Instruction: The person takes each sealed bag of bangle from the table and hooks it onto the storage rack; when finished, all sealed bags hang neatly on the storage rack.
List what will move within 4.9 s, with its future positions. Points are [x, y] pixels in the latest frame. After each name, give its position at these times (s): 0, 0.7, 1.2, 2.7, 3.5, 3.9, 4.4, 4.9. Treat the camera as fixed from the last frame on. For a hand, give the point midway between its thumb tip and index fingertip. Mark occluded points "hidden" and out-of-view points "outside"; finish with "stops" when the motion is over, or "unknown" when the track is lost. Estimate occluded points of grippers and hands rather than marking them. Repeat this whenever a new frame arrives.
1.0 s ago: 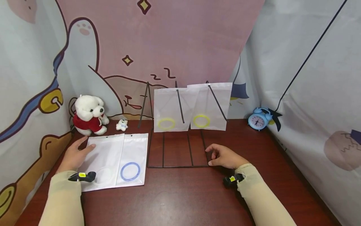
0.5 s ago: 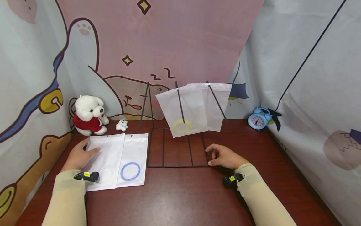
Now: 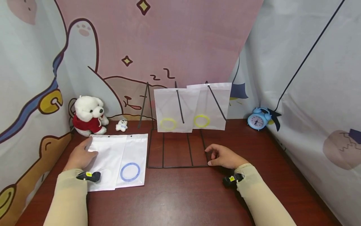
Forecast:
sealed bag with white bangle: [104, 161] [102, 160] [104, 157] [126, 155] [128, 151] [131, 148] [144, 144] [147, 146]
left hand: [96, 145] [92, 141] [91, 137] [112, 137] [112, 132] [116, 132] [131, 139] [141, 151]

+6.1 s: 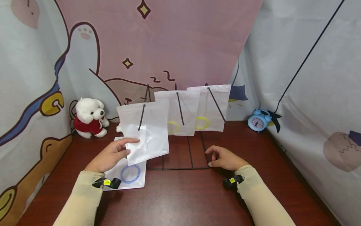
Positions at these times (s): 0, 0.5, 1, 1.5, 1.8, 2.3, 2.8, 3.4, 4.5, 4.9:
sealed bag with white bangle: [145, 131] [144, 123] [145, 117] stops
sealed bag with blue bangle: [126, 168] [126, 168] [126, 168] [126, 168] [126, 168] [126, 168] [129, 163] [129, 163] [124, 161] [118, 162]
left hand: [138, 147] [138, 141] [132, 141] [115, 143] [117, 145] [118, 142] [122, 145] [124, 147] [116, 144] [105, 143]

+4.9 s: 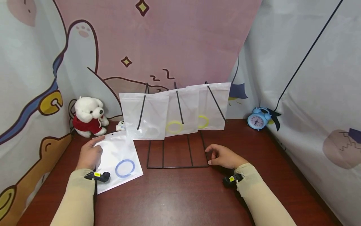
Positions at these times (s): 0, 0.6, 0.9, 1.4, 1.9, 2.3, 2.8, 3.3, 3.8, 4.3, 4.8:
sealed bag with blue bangle: [117, 161] [112, 154] [109, 153] [108, 155] [123, 154] [133, 155] [139, 149] [146, 147] [149, 147] [145, 132] hidden
left hand: [105, 142] [93, 142] [89, 141] [92, 137] [111, 135] [119, 138] [125, 135] [136, 147] [142, 154] [137, 134] unknown

